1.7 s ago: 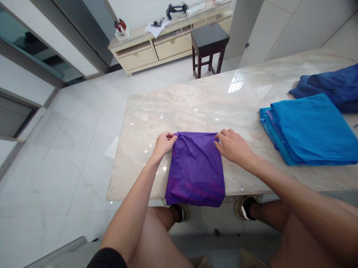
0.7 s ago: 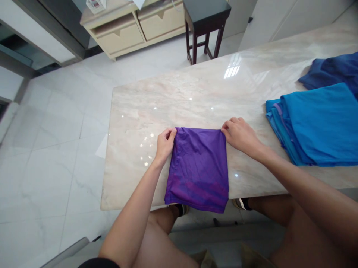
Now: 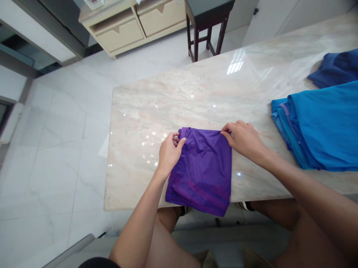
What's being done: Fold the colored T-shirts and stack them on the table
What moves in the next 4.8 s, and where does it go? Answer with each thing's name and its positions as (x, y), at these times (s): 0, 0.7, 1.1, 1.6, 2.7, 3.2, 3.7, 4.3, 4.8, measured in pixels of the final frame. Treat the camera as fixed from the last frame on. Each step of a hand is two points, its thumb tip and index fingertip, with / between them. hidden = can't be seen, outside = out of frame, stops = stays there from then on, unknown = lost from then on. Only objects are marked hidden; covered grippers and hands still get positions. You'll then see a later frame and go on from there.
dark purple T-shirt: (200, 170) (199, 170) (200, 170) (201, 168) (205, 160) (201, 147) (202, 147) (200, 153) (200, 153)
left hand: (185, 139)/(181, 137) (178, 129)/(179, 136) (179, 125)/(179, 128) (179, 122)/(179, 127) (199, 139)/(199, 127) (199, 181)/(193, 173) (202, 191)/(200, 193) (180, 159)/(174, 162) (186, 142)/(184, 147)
right hand: (222, 131)/(221, 134) (222, 132)/(223, 135) (223, 131)/(226, 135) (225, 131)/(230, 135) (204, 177)/(198, 160) (226, 177)/(220, 168) (243, 171)/(244, 178) (226, 174)/(226, 178) (212, 148)/(218, 151)

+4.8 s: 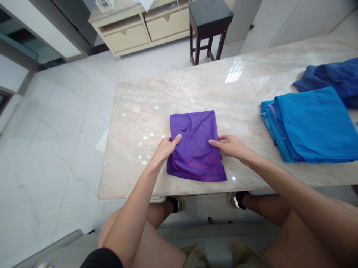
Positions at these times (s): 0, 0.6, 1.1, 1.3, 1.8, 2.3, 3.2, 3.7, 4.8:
dark purple T-shirt: (195, 146) (196, 131) (203, 140) (204, 148) (205, 152) (178, 153) (126, 168) (123, 165) (119, 178)
bright blue T-shirt with logos: (316, 124) (316, 124) (316, 124) (316, 124) (316, 124) (316, 124) (316, 124) (316, 124) outside
left hand: (183, 134)/(181, 141) (171, 127)/(172, 126) (169, 123)/(162, 136) (172, 133)/(168, 140) (184, 146)/(178, 147) (166, 143)/(161, 141) (113, 193)/(126, 184) (120, 197)/(130, 188) (140, 246)/(144, 227)
right hand: (207, 141)/(213, 145) (224, 122)/(222, 124) (236, 114)/(236, 119) (220, 126)/(227, 129) (224, 155)/(234, 159) (227, 152)/(232, 150) (217, 158)/(224, 159) (251, 176)/(248, 174) unknown

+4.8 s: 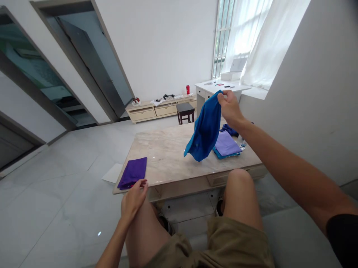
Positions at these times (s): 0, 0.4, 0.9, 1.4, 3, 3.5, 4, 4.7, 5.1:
bright blue T-shirt with logos: (205, 130) (180, 155) (178, 134) (189, 160) (169, 262) (188, 189) (178, 202) (212, 181) (197, 179)
left hand: (149, 183)/(150, 182) (178, 156)/(166, 149) (140, 118)/(133, 120) (189, 166)/(189, 173) unknown
right hand: (216, 92)/(217, 96) (194, 75)/(193, 79) (198, 9)/(195, 41) (165, 84)/(174, 96) (181, 182)/(180, 181) (166, 163)/(157, 136) (196, 188)/(198, 185) (216, 156)/(204, 157) (231, 135)/(226, 139)

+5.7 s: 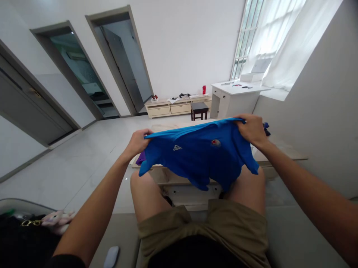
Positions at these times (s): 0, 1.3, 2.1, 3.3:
bright blue T-shirt with logos: (199, 155) (191, 158) (190, 154) (188, 146)
left hand: (152, 135)/(154, 137) (177, 153)/(174, 149) (173, 138)/(171, 135) (170, 164)/(167, 170)
right hand: (238, 118)/(231, 118) (200, 149)/(203, 145) (196, 134)/(198, 130) (220, 164)/(223, 172)

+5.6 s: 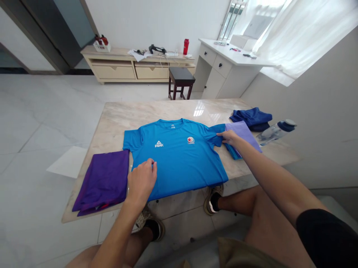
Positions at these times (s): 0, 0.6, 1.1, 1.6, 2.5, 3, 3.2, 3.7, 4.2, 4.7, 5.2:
left hand: (155, 163)/(153, 166) (154, 163)/(153, 165) (148, 161)/(148, 163) (126, 143)/(121, 144) (159, 143)/(160, 140) (155, 137)/(156, 130) (153, 133)/(154, 133) (162, 144)/(160, 142) (162, 151)/(168, 152) (161, 135)/(162, 132) (146, 149)/(142, 150)
right hand: (215, 133)/(217, 132) (215, 124)/(215, 126) (194, 129)/(194, 131) (206, 142)/(204, 144) (205, 144)/(203, 146) (202, 145)/(202, 148) (202, 145)/(202, 148) (194, 152)/(192, 150) (192, 151)/(191, 152) (198, 142)/(197, 144) (206, 148)/(210, 149)

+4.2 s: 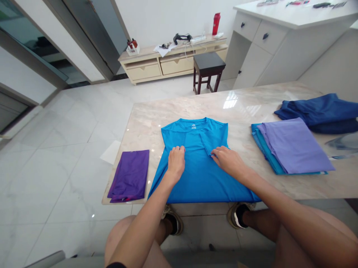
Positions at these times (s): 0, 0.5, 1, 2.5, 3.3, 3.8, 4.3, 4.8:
left hand: (180, 153)/(186, 153) (180, 135)/(180, 132) (164, 149)/(161, 150) (162, 130)/(160, 130) (175, 149)/(176, 150) (170, 147)/(171, 146) (163, 130)/(162, 126) (167, 129)/(162, 128)
right hand: (213, 156)/(212, 156) (221, 146)/(221, 147) (232, 153)/(239, 154) (230, 121)/(229, 120) (221, 151)/(221, 151) (218, 131)/(215, 128) (220, 126)/(223, 118) (222, 123)/(226, 120)

